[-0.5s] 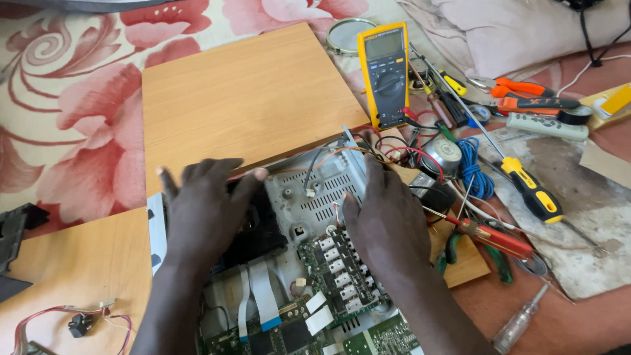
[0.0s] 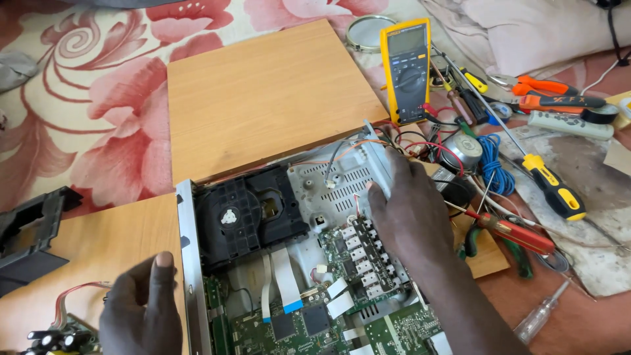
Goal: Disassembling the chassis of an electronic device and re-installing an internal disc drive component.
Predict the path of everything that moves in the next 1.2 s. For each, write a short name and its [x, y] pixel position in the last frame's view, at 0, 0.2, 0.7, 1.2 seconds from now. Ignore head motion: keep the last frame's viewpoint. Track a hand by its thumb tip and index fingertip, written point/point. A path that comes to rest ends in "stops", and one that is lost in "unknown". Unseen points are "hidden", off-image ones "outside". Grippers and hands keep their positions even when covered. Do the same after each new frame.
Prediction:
left hand: [164, 252]/[165, 266] [151, 255]/[188, 277] [190, 265]/[179, 322] [185, 282]/[196, 297]
right hand: [370, 184]/[392, 149] [373, 181]/[392, 145] [405, 179]/[425, 221] [408, 172]/[436, 231]

